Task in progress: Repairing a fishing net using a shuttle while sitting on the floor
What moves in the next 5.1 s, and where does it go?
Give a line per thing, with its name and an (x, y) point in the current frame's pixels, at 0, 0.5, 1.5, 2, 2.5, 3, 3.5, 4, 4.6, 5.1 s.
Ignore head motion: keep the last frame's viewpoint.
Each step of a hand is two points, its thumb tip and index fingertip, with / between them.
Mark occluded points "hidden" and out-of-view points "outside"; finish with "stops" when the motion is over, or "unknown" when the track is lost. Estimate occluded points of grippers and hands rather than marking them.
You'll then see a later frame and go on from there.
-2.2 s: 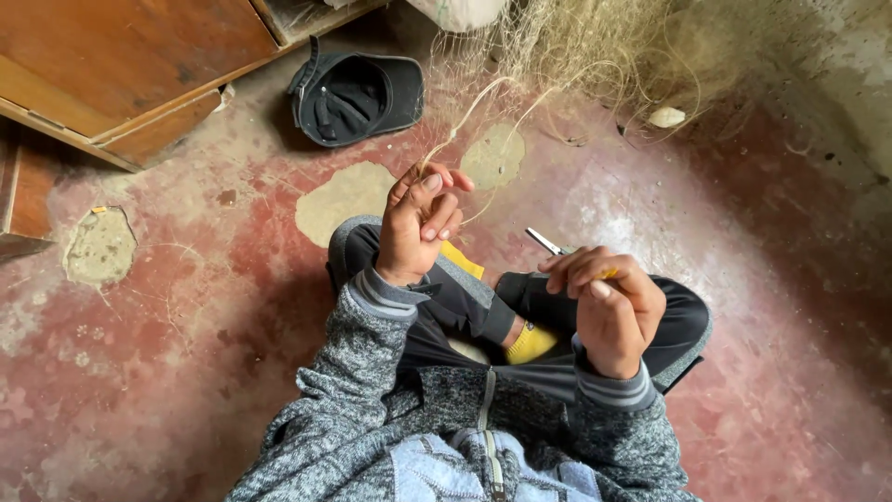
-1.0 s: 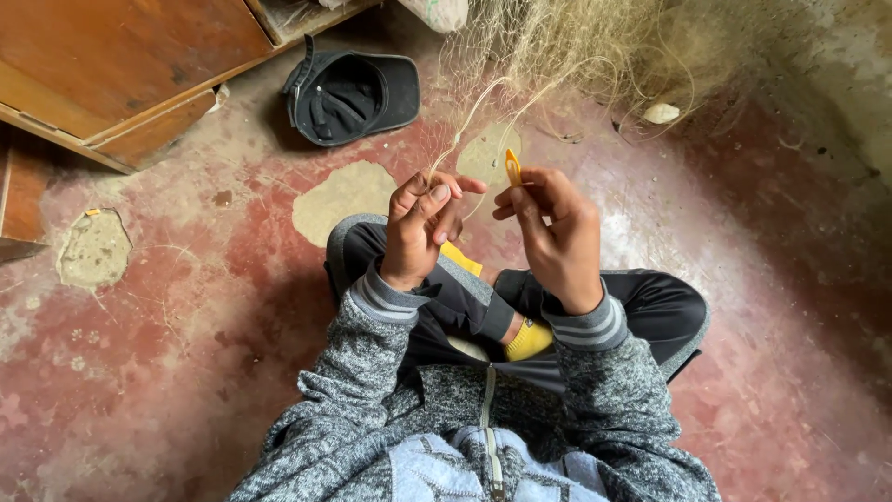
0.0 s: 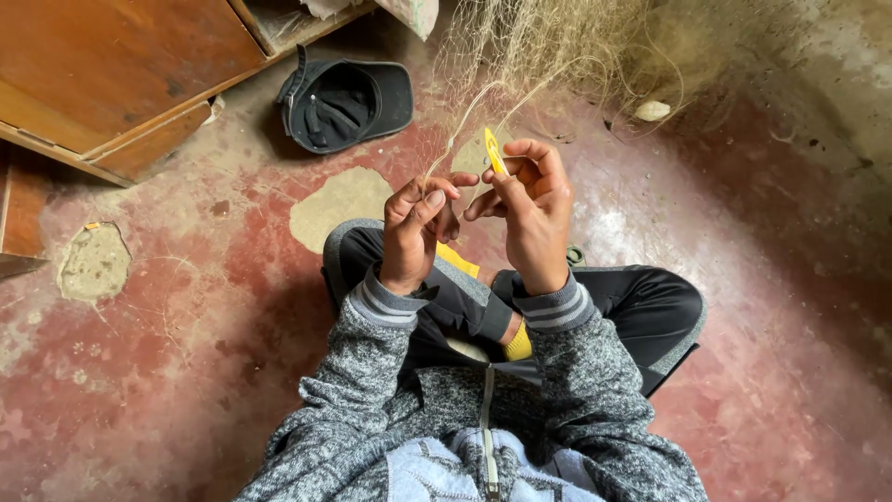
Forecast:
yellow netting shuttle: (495, 155) (514, 164) (486, 172) (488, 160) (502, 151) (532, 144) (800, 306) (675, 333) (620, 224) (522, 170)
pale fishing net with edge cord: (564, 46) (571, 47) (580, 55) (579, 52) (579, 53) (577, 54) (569, 56) (567, 62) (553, 60) (545, 58)
left hand: (439, 192)/(452, 197) (438, 192)/(457, 190) (443, 203)/(461, 199) (438, 205)/(459, 201) (439, 209)/(459, 204) (441, 213)/(457, 211) (427, 207)/(446, 207) (430, 209)/(450, 211) (414, 211)/(443, 211) (411, 214)/(440, 211)
right hand: (499, 173)/(510, 147) (518, 184)/(524, 151) (479, 168)/(479, 192) (482, 150)/(475, 166) (495, 141)/(493, 152) (527, 142)/(550, 116) (768, 322)/(755, 302) (705, 324)/(686, 319) (622, 246)/(602, 223) (553, 175)/(528, 160)

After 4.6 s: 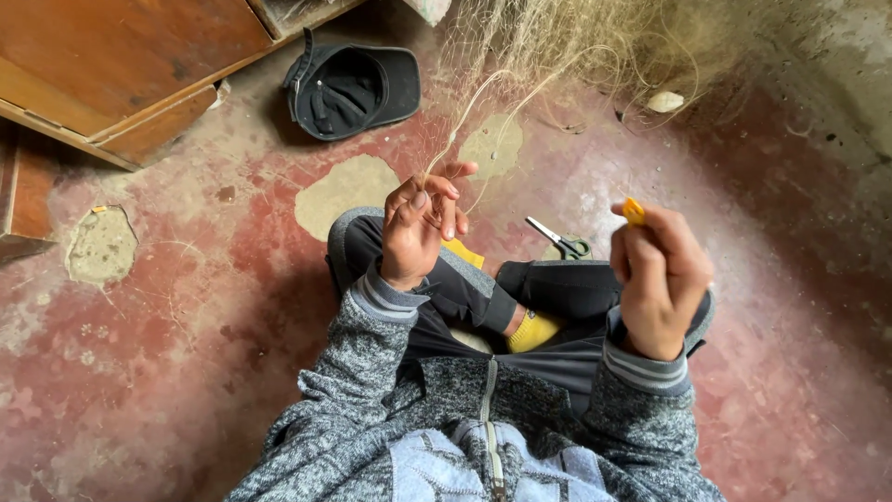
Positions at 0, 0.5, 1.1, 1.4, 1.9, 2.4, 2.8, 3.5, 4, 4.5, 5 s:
yellow netting shuttle: (634, 213) (536, 155) (497, 149) (493, 154) (477, 165) (438, 204) (411, 472) (517, 169) (557, 189) (563, 172) (553, 184)
left hand: (424, 196)/(453, 197) (421, 199)/(450, 197) (421, 202)/(452, 201) (420, 202)/(452, 200) (424, 207)/(454, 204) (422, 205)/(447, 199) (419, 197)/(445, 198) (413, 199)/(444, 195) (415, 174)/(419, 198) (434, 180)/(422, 203) (449, 184)/(441, 206)
right hand: (636, 235)/(616, 212) (567, 161)/(542, 145) (525, 146)/(505, 144) (507, 147)/(492, 145) (493, 160)/(479, 121) (455, 190)/(446, 181) (421, 459)/(396, 456) (514, 163)/(507, 161) (554, 188)/(548, 184) (565, 178)/(559, 178) (569, 189)/(559, 181)

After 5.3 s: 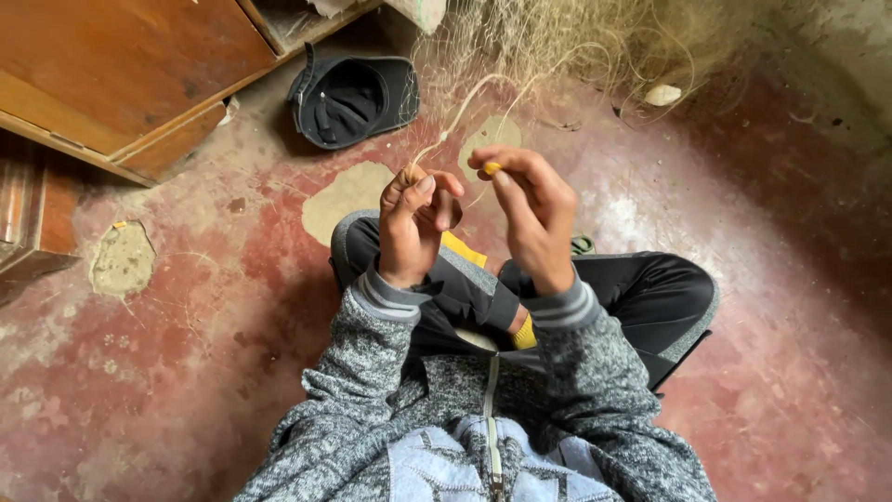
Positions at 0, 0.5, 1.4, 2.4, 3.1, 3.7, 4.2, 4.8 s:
yellow netting shuttle: (491, 169) (485, 146) (353, 419) (479, 185) (524, 227) (567, 267) (501, 296) (492, 301)
left hand: (427, 180)/(425, 198) (429, 184)/(424, 203) (434, 195)/(450, 211) (443, 206)/(446, 210) (452, 212)/(455, 213) (441, 204)/(453, 214) (440, 208)/(452, 219) (443, 214)/(454, 225)
right hand: (496, 177)/(486, 172) (494, 156)/(484, 150) (369, 416)/(350, 402) (488, 186)/(480, 184) (469, 210)/(467, 199) (547, 270)/(551, 259) (485, 291)/(474, 282) (482, 301)/(470, 292)

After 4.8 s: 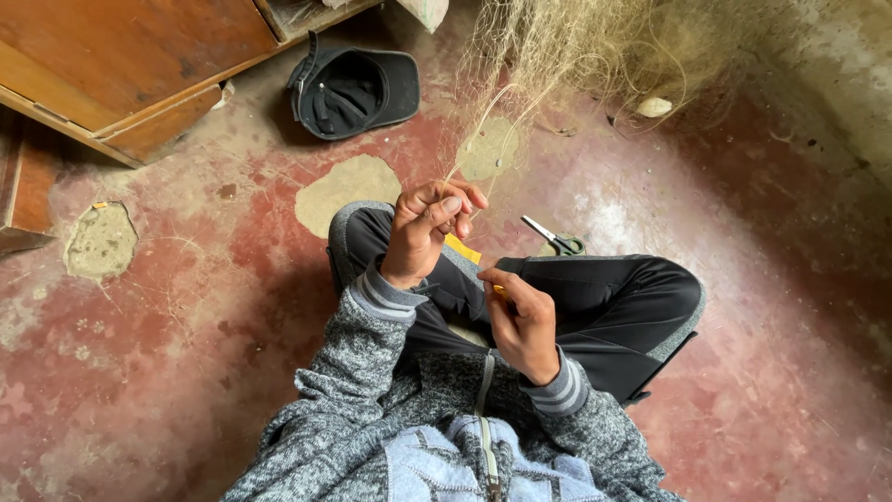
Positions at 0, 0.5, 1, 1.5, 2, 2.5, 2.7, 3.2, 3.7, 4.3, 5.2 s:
yellow netting shuttle: (499, 289) (555, 302) (564, 311) (570, 305) (609, 134) (510, 139) (509, 131) (483, 131) (629, 149) (524, 129) (519, 141)
pale fishing net with edge cord: (574, 45) (570, 45) (578, 43) (580, 48) (573, 38) (561, 23) (559, 21) (563, 21) (558, 20) (551, 25) (551, 31)
left hand: (456, 200)/(466, 213) (468, 196)/(473, 195) (498, 185)/(495, 179) (491, 185)/(488, 183) (462, 164)/(467, 171) (465, 145)/(472, 147) (470, 142)/(476, 143) (483, 138)/(489, 141) (481, 132)/(484, 149) (485, 138)/(490, 146) (481, 150)/(487, 158)
right hand: (489, 289)/(478, 279) (534, 293)/(521, 288) (537, 300)/(528, 296) (541, 294)/(531, 290) (606, 141)/(592, 146) (509, 136)/(503, 125) (502, 128)/(499, 120) (491, 123)/(486, 110) (626, 138)/(618, 145) (516, 122)/(503, 119) (516, 135)/(505, 136)

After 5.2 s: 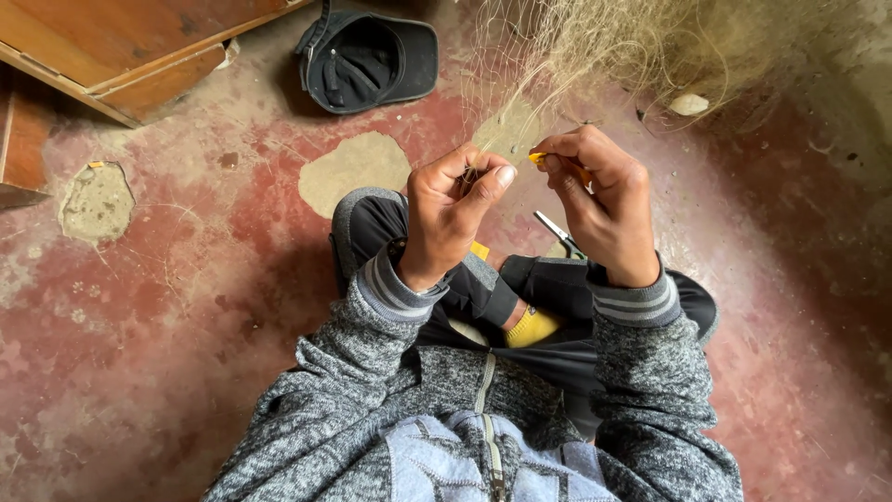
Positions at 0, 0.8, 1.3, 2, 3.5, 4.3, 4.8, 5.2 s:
yellow netting shuttle: (549, 162) (551, 166) (540, 179) (730, 303) (528, 327) (516, 351) (512, 261) (496, 281)
pale fishing net with edge cord: (602, 42) (603, 42) (607, 46) (602, 46) (620, 52) (638, 50) (618, 48) (585, 59)
left hand: (505, 171)/(510, 180) (506, 176)/(511, 185) (511, 179)/(512, 188) (511, 180)/(514, 179) (513, 201)/(516, 192) (519, 198)/(522, 205) (462, 160)/(479, 160) (433, 151)/(447, 143)
right hand: (546, 154)/(533, 155) (543, 160)/(533, 162) (535, 180)/(548, 163) (724, 296)/(726, 293) (517, 328)/(495, 318) (517, 343)/(492, 340) (502, 256)/(490, 256) (490, 278)/(486, 276)

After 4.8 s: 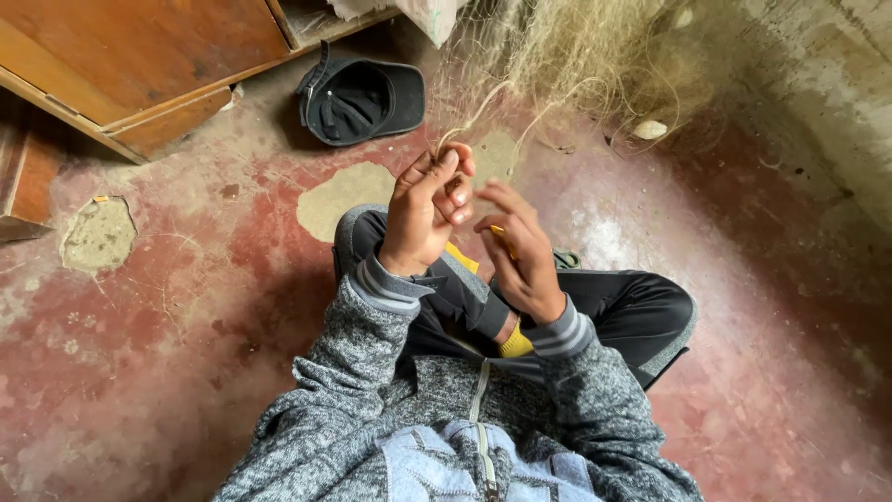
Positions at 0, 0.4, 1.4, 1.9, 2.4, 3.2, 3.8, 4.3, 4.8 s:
yellow netting shuttle: (500, 234) (487, 259) (483, 201) (519, 194) (544, 190) (515, 228) (530, 162) (501, 147) (494, 152)
pale fishing net with edge cord: (574, 53) (550, 66) (539, 47) (570, 63) (574, 66) (564, 66) (571, 64) (572, 61) (569, 69)
left hand: (453, 151)/(468, 151) (427, 150)/(439, 143) (439, 120)/(441, 133) (475, 151)/(479, 151) (475, 157)/(478, 160) stops
right hand: (491, 230)/(481, 231) (482, 257)/(479, 256) (482, 199)/(479, 198) (513, 193)/(508, 185) (537, 180)/(527, 173) (504, 225)/(491, 222) (536, 160)/(523, 157) (500, 148)/(497, 136) (506, 153)/(500, 133)

